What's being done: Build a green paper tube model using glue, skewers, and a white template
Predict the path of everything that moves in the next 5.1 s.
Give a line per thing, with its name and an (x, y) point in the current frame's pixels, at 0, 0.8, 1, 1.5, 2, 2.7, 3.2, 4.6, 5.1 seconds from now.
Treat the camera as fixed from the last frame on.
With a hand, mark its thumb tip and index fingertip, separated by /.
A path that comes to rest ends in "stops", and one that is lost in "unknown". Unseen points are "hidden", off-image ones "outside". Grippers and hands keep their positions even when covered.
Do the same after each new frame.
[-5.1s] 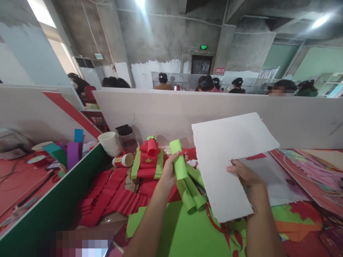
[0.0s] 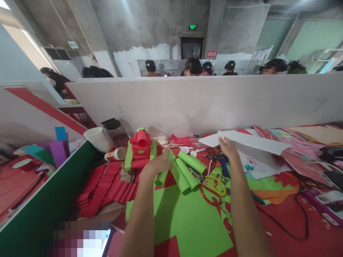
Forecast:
green paper tube: (162, 173) (162, 180) (162, 180) (162, 180) (162, 180) (162, 176) (156, 167) (161, 180) (162, 182)
wooden skewer: hidden hidden hidden (181, 139) (188, 139) (194, 144) (185, 147) (175, 161) (168, 170)
left hand: (173, 162)/(170, 150) (174, 144)/(175, 144) (175, 146)/(175, 147) (170, 136)/(171, 136) (175, 157)/(179, 156) (162, 188)/(170, 183) (158, 162)/(152, 155) (173, 179)/(166, 176) (174, 181)/(167, 176)
right hand: (218, 137)/(220, 138) (215, 143)/(215, 139) (215, 142)/(215, 139) (214, 140)/(212, 139) (187, 136)/(185, 140) (190, 139)/(187, 143) (185, 149)/(181, 151) (172, 161)/(169, 166) (166, 171)/(164, 177)

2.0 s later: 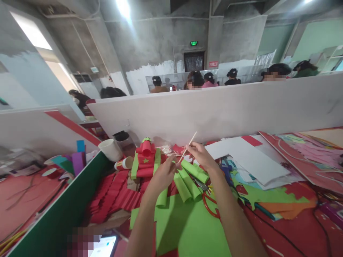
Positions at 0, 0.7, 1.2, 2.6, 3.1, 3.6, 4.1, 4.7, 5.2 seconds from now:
green paper tube: (162, 196) (164, 185) (158, 175) (163, 189) (164, 191) (164, 190) stops
wooden skewer: (187, 148) (193, 153) (184, 156) (174, 170) (168, 179) (170, 180) (169, 180) stops
left hand: (176, 166)/(180, 165) (164, 197)/(171, 192) (159, 171)/(154, 164) (174, 188)/(167, 185) (175, 190)/(168, 184) (176, 192)/(168, 181) (159, 189)/(160, 184) (160, 190)/(162, 185) (159, 191)/(161, 186)
right hand: (186, 146)/(184, 149) (188, 149)/(186, 152) (184, 158)/(181, 160) (172, 170)/(169, 175) (166, 180)/(165, 185) (167, 181)/(169, 187) (165, 181)/(167, 186) (165, 183)/(168, 187) (166, 185)/(169, 189)

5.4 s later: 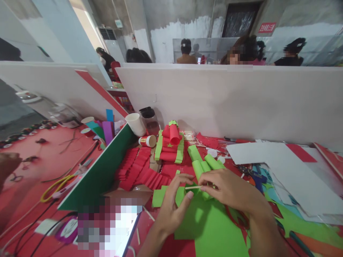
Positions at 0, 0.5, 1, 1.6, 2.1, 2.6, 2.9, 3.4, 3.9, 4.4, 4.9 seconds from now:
green paper tube: (190, 190) (188, 191) (187, 191) (188, 192) (183, 196) (183, 197) (185, 200) (184, 200) (183, 199) (182, 196) (182, 195)
wooden skewer: (202, 186) (201, 187) (201, 188) (202, 188) (212, 189) (219, 187) (221, 191) (220, 190) (220, 190) (218, 187) (217, 185)
left hand: (192, 192)/(193, 186) (193, 189)/(193, 186) (192, 188)/(193, 187) (193, 189)/(194, 190) (193, 190)/(193, 192) (195, 191)/(192, 191) (197, 194)/(194, 194) (198, 194)/(194, 195) (197, 193)/(192, 194) (195, 191)/(191, 193) (194, 191)/(190, 190)
right hand: (199, 189)/(201, 192) (199, 189)/(200, 192) (198, 190)/(201, 193) (199, 190)/(203, 194) (226, 183)/(219, 178) (266, 183)/(261, 183) (262, 182)/(262, 182) (254, 179)/(254, 179) (261, 170)/(254, 169) (253, 162)/(247, 156) (247, 165)/(248, 162)

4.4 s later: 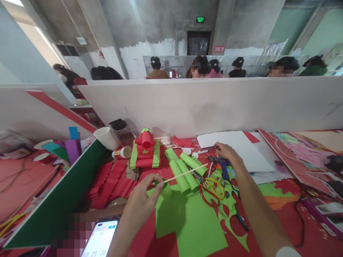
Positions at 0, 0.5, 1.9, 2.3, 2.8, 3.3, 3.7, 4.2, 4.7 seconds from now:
right hand: (219, 151)/(215, 148) (216, 155)/(216, 152) (213, 148)/(216, 148) (211, 150)/(213, 149) (215, 147)/(212, 146) (209, 145)/(211, 149) (206, 145)/(207, 147) (206, 146)/(209, 150) (198, 152)/(200, 157)

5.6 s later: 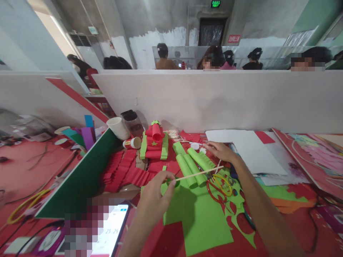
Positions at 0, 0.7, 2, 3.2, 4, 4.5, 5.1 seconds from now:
wooden skewer: (198, 173) (196, 171) (181, 175) stops
right hand: (206, 147)/(206, 151) (210, 152)/(208, 152) (180, 170)/(180, 174) (180, 173)/(179, 179) stops

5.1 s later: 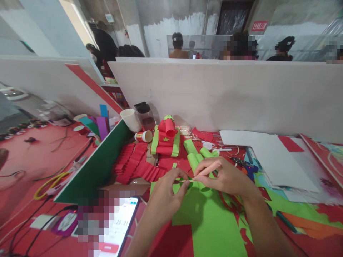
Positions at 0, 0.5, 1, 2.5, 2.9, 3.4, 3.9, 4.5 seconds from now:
green paper tube: (180, 186) (180, 186) (185, 185) (187, 185) (187, 185) (178, 172) (183, 179) (181, 171)
wooden skewer: (196, 181) (198, 181) (200, 181) (200, 181) (201, 182) (231, 152) (247, 157) (258, 154)
pink pen: (208, 170) (212, 172) (209, 184) (212, 184) (212, 184) (252, 160) (260, 161) (270, 159)
left hand: (187, 181)/(189, 182) (187, 182)/(188, 182) (194, 196)/(187, 169) (198, 188)/(192, 183) (198, 188)/(192, 183) (188, 174)/(180, 164) (188, 171)/(184, 161) (218, 159)/(221, 159)
right hand: (198, 180)/(195, 185) (199, 176)/(193, 177) (198, 185)/(198, 186) (200, 183)/(202, 185) (200, 184)/(202, 185) (236, 158)/(239, 157) (253, 161)/(252, 160) (271, 162)/(264, 157)

